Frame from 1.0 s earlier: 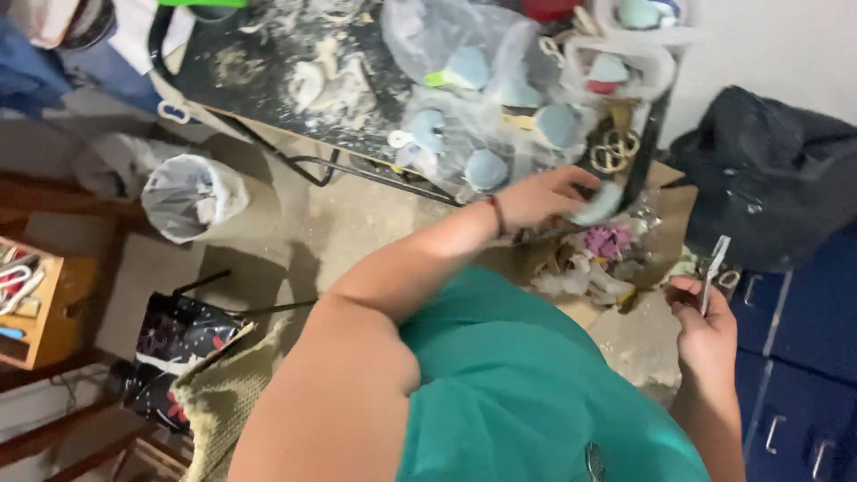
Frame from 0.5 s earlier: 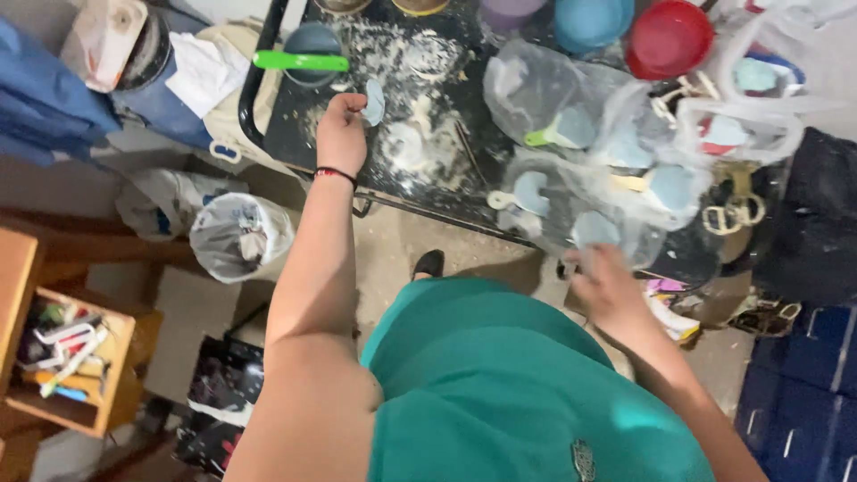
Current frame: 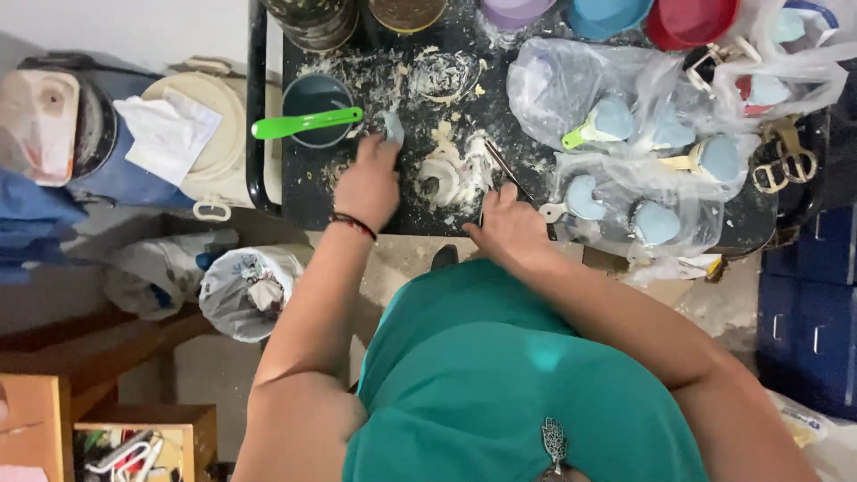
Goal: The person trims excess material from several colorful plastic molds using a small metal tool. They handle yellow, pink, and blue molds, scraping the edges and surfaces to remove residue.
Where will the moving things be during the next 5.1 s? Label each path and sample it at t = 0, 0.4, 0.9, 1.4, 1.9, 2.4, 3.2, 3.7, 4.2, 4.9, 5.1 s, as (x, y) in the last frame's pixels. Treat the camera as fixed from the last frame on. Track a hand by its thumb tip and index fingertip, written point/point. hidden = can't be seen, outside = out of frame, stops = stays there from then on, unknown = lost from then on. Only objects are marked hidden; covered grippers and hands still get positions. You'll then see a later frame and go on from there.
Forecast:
metal pliers: (482, 212) (496, 201) stops
dental impression tray with white molding material: (441, 179) (456, 174) (548, 169) outside outside outside outside outside outside outside (843, 210)
small thin metal knife: (506, 169) (498, 154) (663, 238) (850, 345) outside outside outside outside outside outside outside
left hand: (392, 174)/(395, 148) (441, 191)/(464, 184) (555, 183)/(557, 152) outside outside outside outside outside outside outside outside/(855, 203)
right hand: (469, 228)/(500, 206) (506, 176)/(515, 141) (661, 256)/(646, 257) (841, 367)/(844, 364) outside outside outside outside outside outside outside/(856, 280)

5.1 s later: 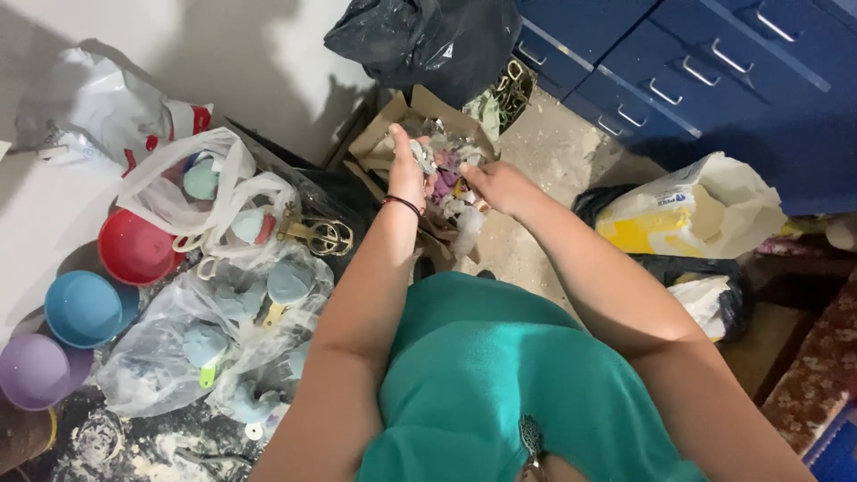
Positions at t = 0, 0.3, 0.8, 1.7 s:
dental impression tray with white molding material: (423, 157) (431, 159) (465, 141) (464, 148)
small thin metal knife: (458, 168) (452, 164) (494, 116) (504, 146)
left hand: (390, 128)/(427, 140) (392, 127)/(449, 132) (413, 122)/(428, 130) (454, 172)/(444, 171)
right hand: (462, 165)/(477, 197) (439, 189)/(446, 171) (481, 130)/(479, 139) (486, 160)/(490, 151)

